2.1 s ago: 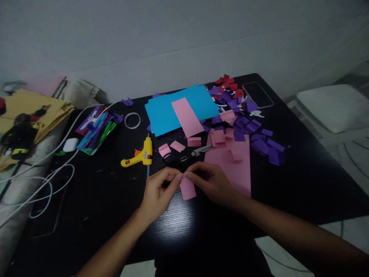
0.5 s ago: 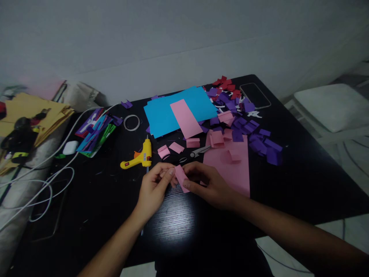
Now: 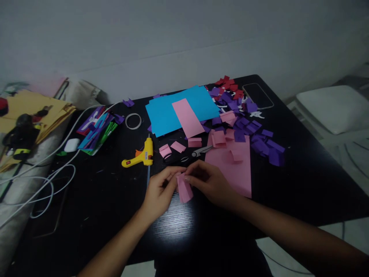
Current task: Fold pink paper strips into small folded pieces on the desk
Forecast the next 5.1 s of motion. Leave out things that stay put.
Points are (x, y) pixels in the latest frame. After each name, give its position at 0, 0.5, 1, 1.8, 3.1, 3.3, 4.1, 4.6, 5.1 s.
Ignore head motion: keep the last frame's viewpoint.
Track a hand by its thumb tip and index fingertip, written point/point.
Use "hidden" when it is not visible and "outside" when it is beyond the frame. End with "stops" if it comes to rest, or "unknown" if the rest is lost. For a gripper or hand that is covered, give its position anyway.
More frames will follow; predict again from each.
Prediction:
small folded pink paper strip: (184, 189) (185, 181) (187, 184) (187, 185) (184, 182) (185, 178) (183, 175) (184, 178) (182, 175)
left hand: (180, 173)/(186, 170) (185, 177)/(180, 186) (187, 180)/(185, 187) (186, 180)/(183, 188) (178, 171)/(180, 178) (177, 170)/(179, 176) (177, 169)/(175, 172) (181, 174)/(180, 177) (177, 172)/(177, 175)
right hand: (183, 178)/(186, 175) (186, 174)/(185, 169) (185, 176)/(183, 174) (185, 174)/(185, 175) (187, 171)/(185, 175) (185, 178)/(188, 175) (187, 171)/(187, 168) (185, 173)/(184, 173) (184, 174)/(187, 174)

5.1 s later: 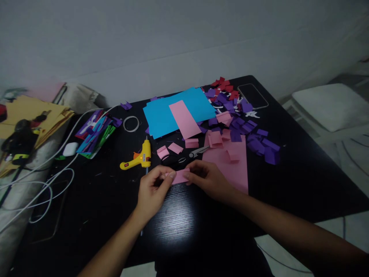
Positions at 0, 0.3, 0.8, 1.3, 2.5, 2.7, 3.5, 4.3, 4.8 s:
small folded pink paper strip: (179, 176) (183, 174) (182, 169) (187, 156) (200, 135) (201, 135) (193, 142) (193, 144) (196, 141)
black-handled scissors: (188, 155) (188, 155) (188, 155) (188, 155) (172, 158) (178, 164) stops
left hand: (174, 173)/(175, 176) (176, 175)/(176, 179) (177, 174)/(177, 180) (174, 171)/(173, 161) (175, 179)/(166, 177) (178, 182)/(168, 178) (168, 177)/(166, 172) (164, 174)/(162, 168) (164, 174)/(162, 168)
right hand: (181, 175)/(184, 175) (184, 170)/(187, 168) (180, 181)/(183, 176) (189, 163)/(193, 156) (206, 143)/(209, 138) (207, 143)/(210, 138) (201, 149)/(207, 144) stops

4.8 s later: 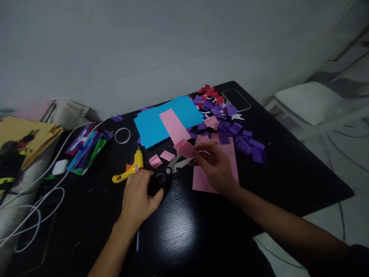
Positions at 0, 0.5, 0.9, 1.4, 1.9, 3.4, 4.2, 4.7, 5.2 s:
small folded pink paper strip: (184, 148) (187, 145) (180, 152) (178, 154) (179, 154) (180, 153) (184, 153) (184, 155) (183, 151)
black-handled scissors: (167, 171) (164, 171) (169, 172) (168, 172) (169, 173) (170, 174) (165, 169) (151, 168) (154, 167)
left hand: (158, 183)/(156, 178) (155, 182)/(152, 177) (159, 184)/(156, 178) (160, 184)/(157, 181) (160, 185)/(158, 187) (164, 189)/(157, 196) (163, 186)/(153, 197) (156, 184)/(155, 185) (158, 181)/(149, 188)
right hand: (193, 156)/(197, 150) (194, 152)/(200, 149) (190, 160)/(194, 154) (189, 160)/(191, 153) (190, 159)/(191, 153) (191, 158)/(192, 152) (192, 158)/(192, 151) (188, 162)/(192, 158) (192, 153)/(193, 152)

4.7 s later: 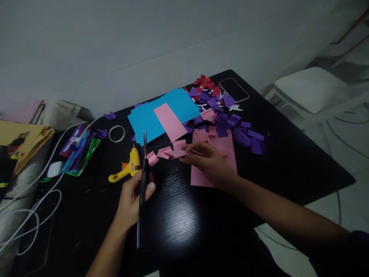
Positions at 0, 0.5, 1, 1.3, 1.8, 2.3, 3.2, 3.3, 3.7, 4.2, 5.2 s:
small folded pink paper strip: (179, 150) (178, 146) (181, 141) (176, 148) (173, 154) (173, 152) (182, 153) (180, 156) (176, 159) (176, 162) (168, 176)
black-handled scissors: (145, 166) (149, 165) (159, 166) (163, 171) (165, 173) (166, 172) (157, 167) (157, 166) (167, 163) (163, 162) (152, 166)
left hand: (152, 182)/(152, 183) (155, 179)/(146, 185) (156, 182)/(147, 184) (160, 184)/(151, 185) (162, 184)/(155, 187) (164, 184)/(156, 192) (164, 181)/(158, 196) (166, 181)/(159, 195) (163, 181)/(161, 187) (165, 179)/(159, 188) (166, 180)/(159, 179)
right hand: (183, 157)/(188, 153) (188, 148)/(189, 147) (190, 146)/(193, 144) (183, 154)/(186, 147) (181, 161)/(183, 150) (183, 157)/(182, 150) (181, 155)/(182, 150) (179, 159)/(181, 152) (178, 159)/(175, 151) (175, 164)/(177, 156) (170, 181)/(167, 169)

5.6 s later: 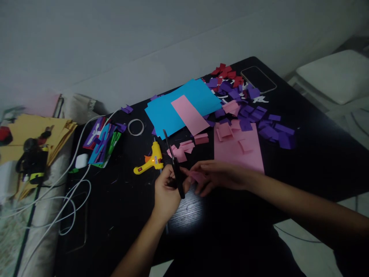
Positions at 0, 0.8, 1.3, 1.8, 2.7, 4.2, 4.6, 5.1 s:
small folded pink paper strip: (197, 177) (200, 161) (207, 150) (208, 146) (214, 144) (211, 148) stops
black-handled scissors: (175, 163) (191, 159) (193, 163) stops
left hand: (195, 177)/(186, 175) (196, 182)/(188, 184) (195, 185)/(182, 187) (195, 187)/(184, 182) (185, 181)/(181, 180) (184, 180)/(180, 179) (185, 180)/(180, 178) (185, 180)/(181, 181)
right hand: (199, 167)/(190, 175) (199, 161)/(197, 158) (205, 150)/(204, 147) (209, 147)/(209, 143) (215, 146)/(213, 139) (211, 147)/(209, 141) stops

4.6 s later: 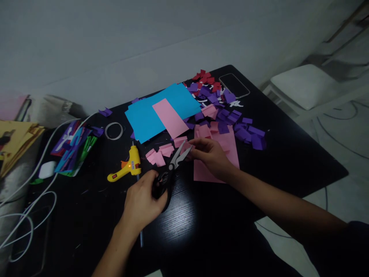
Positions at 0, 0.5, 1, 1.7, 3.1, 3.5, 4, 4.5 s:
black-handled scissors: (171, 168) (171, 168) (171, 168) (171, 168) (171, 167) (171, 167) (161, 164) (154, 167)
left hand: (164, 185)/(159, 184) (164, 185)/(159, 187) (165, 184)/(159, 190) (166, 185)/(160, 190) (164, 184)/(159, 191) (165, 183)/(160, 191) (166, 181)/(151, 194) (162, 180)/(160, 183)
right hand: (187, 151)/(186, 144) (187, 150)/(186, 144) (187, 151)/(186, 145) (188, 149)/(186, 145) (187, 149)/(186, 146) (187, 149)/(186, 145) (186, 152)/(188, 150) (183, 156)/(181, 150)

